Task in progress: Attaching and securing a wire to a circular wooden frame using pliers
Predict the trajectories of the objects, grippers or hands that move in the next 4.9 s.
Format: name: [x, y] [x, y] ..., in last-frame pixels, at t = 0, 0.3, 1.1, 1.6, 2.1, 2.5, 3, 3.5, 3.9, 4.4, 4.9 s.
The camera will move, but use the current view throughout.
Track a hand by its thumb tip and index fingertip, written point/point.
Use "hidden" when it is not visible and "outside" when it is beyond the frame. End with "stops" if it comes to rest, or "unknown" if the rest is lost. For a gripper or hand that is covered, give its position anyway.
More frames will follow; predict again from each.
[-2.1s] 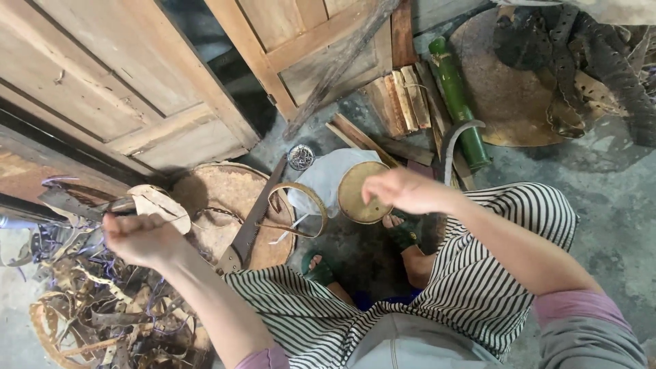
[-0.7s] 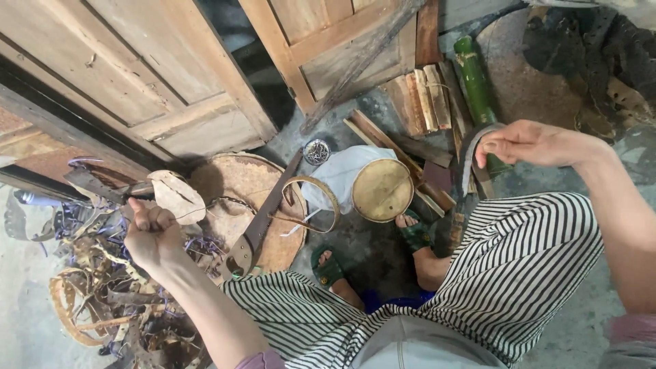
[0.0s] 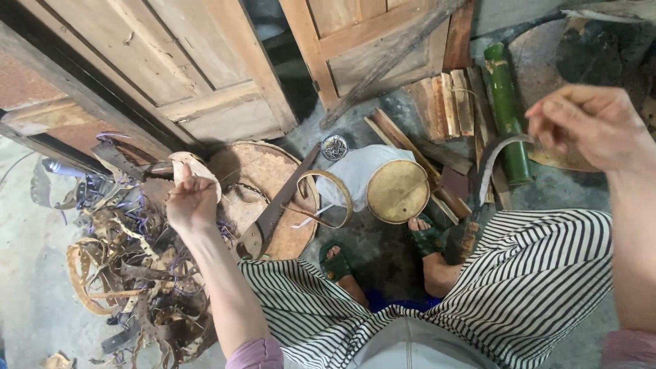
thin metal wire: [359, 164] hidden hidden [360, 151] [364, 161] [360, 177] [386, 175] [393, 182] [389, 184] [386, 181] [363, 153]
left hand: [184, 182]/[184, 162] [203, 170]/[196, 153] [190, 178]/[186, 168] [337, 168]/[348, 158] [335, 163]/[347, 136] [329, 150]/[340, 130] [332, 161]/[345, 156] [317, 156]/[337, 148] [303, 155]/[318, 131] [306, 157]/[320, 136] [338, 157]/[344, 156]
right hand: [551, 115]/[535, 116] [560, 67]/[558, 78] [587, 64]/[581, 70] [391, 151]/[380, 146] [381, 164]/[368, 161] [356, 186]/[355, 181] [403, 112]/[401, 114] [427, 97]/[426, 101] [425, 97]/[428, 105] [406, 118]/[408, 120] [384, 139]/[377, 132]

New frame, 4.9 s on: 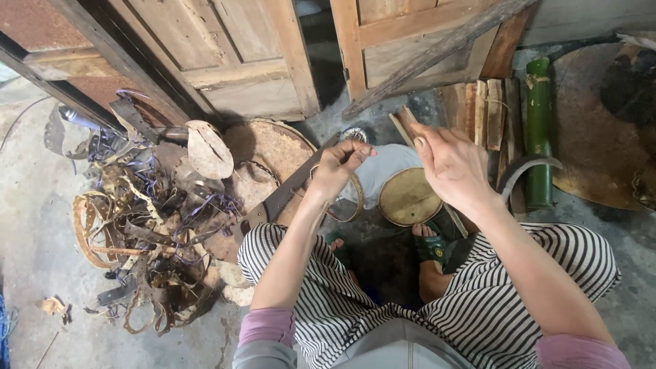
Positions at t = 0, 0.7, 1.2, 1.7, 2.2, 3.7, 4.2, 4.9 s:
thin metal wire: [395, 149] [391, 152] [393, 152] [397, 162] [397, 162] [396, 167] [396, 166] [392, 262]
left hand: [367, 149]/[374, 149] [374, 164]/[379, 163] [374, 163]/[380, 157] [371, 165]/[386, 161] [368, 168]/[385, 164] [387, 171]/[388, 167] [385, 164]/[383, 166] [383, 160]/[377, 171]
right hand: [420, 137]/[413, 128] [406, 152]/[410, 151] [411, 149]/[399, 139] [401, 162]/[393, 160] [400, 166]/[393, 163] [396, 171]/[393, 165] [397, 169]/[392, 165] [398, 169]/[389, 161]

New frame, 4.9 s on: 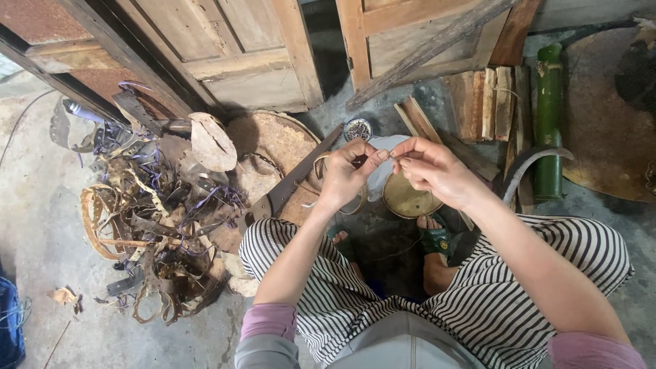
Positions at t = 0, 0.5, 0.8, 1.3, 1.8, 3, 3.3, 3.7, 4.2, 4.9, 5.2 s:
round split hide drumhead: [413, 195] [413, 195] [413, 195] [413, 195] [413, 195] [413, 195] [413, 195] [413, 195] [413, 195] [436, 173] [433, 137]
thin metal wire: [394, 256] [397, 272] [395, 269] [389, 160] [388, 162] [390, 156] [390, 155] [412, 138] hidden hidden hidden
left hand: [385, 152]/[378, 163] [386, 153]/[378, 167] [385, 156]/[377, 171] [385, 156]/[382, 161] [379, 155]/[377, 162] [387, 158]/[383, 154] [386, 160]/[384, 152] [376, 142]/[379, 139] [347, 142]/[355, 143] [400, 181]/[399, 178] [353, 149]/[357, 125]
right hand: [401, 161]/[391, 153] [400, 162]/[392, 154] [399, 167]/[392, 164] [395, 161]/[391, 156] [392, 162]/[392, 161] [394, 159]/[391, 151] [398, 158]/[393, 154] [459, 136]/[447, 139] outside outside outside

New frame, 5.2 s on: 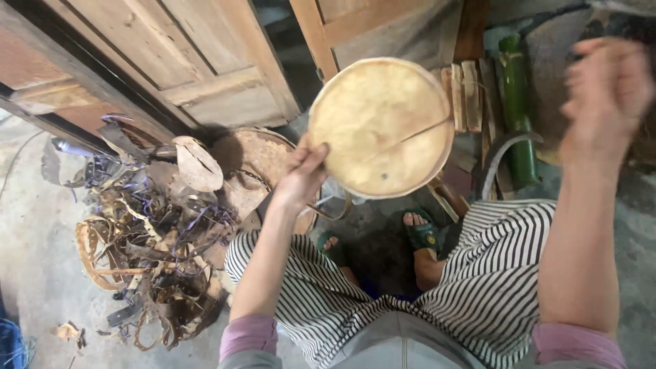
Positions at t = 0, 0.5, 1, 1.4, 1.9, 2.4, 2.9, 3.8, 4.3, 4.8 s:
round split hide drumhead: [380, 128] [349, 147] [339, 162] [332, 155] [309, 151] [295, 139] [297, 148] [301, 173] [300, 169] [282, 161]
thin metal wire: hidden hidden hidden [407, 182] [347, 200] [331, 189] [351, 164] [354, 184] [328, 209] [319, 198]
left hand: [325, 151]/[328, 128] [318, 173]/[320, 152] [321, 173]/[321, 164] [314, 166]/[319, 153] [284, 151]/[296, 151] [272, 148]/[287, 144] [277, 161]/[287, 157] [292, 149]/[297, 144] [284, 152]/[289, 145] [276, 152]/[281, 144]
right hand: [592, 56]/[584, 52] [405, 120]/[408, 122] [515, 92]/[495, 92] [438, 105]/[431, 104] [415, 138]/[421, 116] [427, 155]/[424, 136] [450, 149]/[456, 137] [438, 161]/[434, 148] [451, 140]/[435, 121] [465, 137]/[443, 111]

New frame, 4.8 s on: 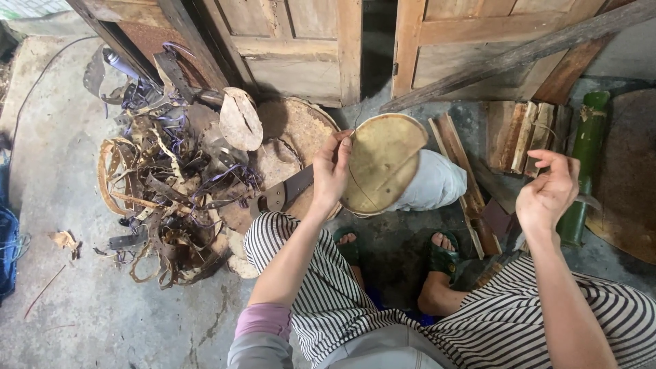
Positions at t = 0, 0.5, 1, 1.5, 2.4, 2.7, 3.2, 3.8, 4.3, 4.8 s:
round split hide drumhead: [383, 164] [390, 176] [399, 164] [411, 154] [383, 159] [407, 170] [394, 150] [377, 130] [389, 138] [401, 155]
thin metal wire: [372, 202] [387, 213] [390, 194] [391, 180] [413, 159] [426, 182] [417, 182] [419, 189] [422, 191] [436, 194]
left hand: [347, 143]/[353, 135] [358, 149]/[362, 137] [368, 146]/[363, 132] [389, 151]/[376, 135] [359, 149]/[359, 129] [365, 149]/[370, 138] [331, 134]/[350, 127] [323, 131]/[331, 126] [328, 135]/[338, 129] [343, 138]/[353, 134]
right hand: [547, 188]/[534, 155] [548, 181]/[537, 151] [490, 167]/[491, 151] [402, 189]/[404, 183] outside [537, 112]/[534, 104] [511, 139]/[511, 131] [478, 151]/[474, 147] [482, 139]/[463, 129] [482, 137]/[460, 125]

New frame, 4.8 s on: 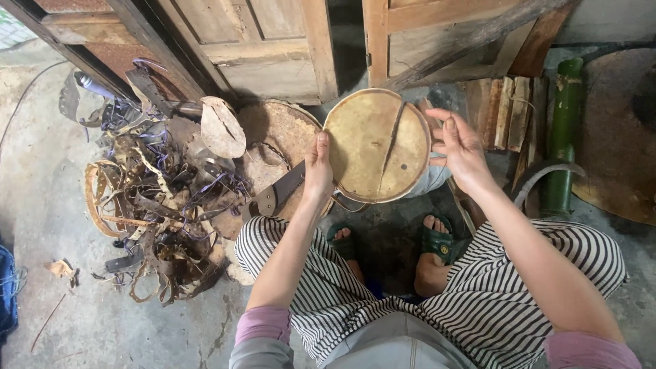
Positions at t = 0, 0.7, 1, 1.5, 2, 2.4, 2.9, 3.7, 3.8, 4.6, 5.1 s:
round split hide drumhead: [376, 146] [392, 158] [398, 158] [403, 167] [406, 160] [411, 169] [409, 171] [412, 181] [409, 178] [396, 148] [407, 165]
thin metal wire: [415, 179] [409, 93] [397, 213] [391, 214] [401, 213] [401, 221] [407, 228] [404, 242] [403, 240] [420, 236] [416, 239]
left hand: [318, 134]/[329, 129] [342, 139]/[349, 131] [349, 142]/[353, 126] [356, 154]/[352, 119] [365, 169]/[364, 121] [370, 184]/[366, 128] [364, 173]/[368, 129] [360, 167]/[370, 139] [358, 167]/[368, 137] [340, 150]/[340, 117] [351, 157]/[356, 126]
right hand: [451, 118]/[429, 108] [441, 124]/[424, 109] [440, 132]/[430, 103] [449, 136]/[437, 108] [458, 128]/[438, 114] [454, 128]/[440, 107] [445, 130]/[423, 103] [456, 126]/[438, 114] [460, 122]/[442, 111] [458, 129]/[444, 117] [463, 127]/[447, 114]

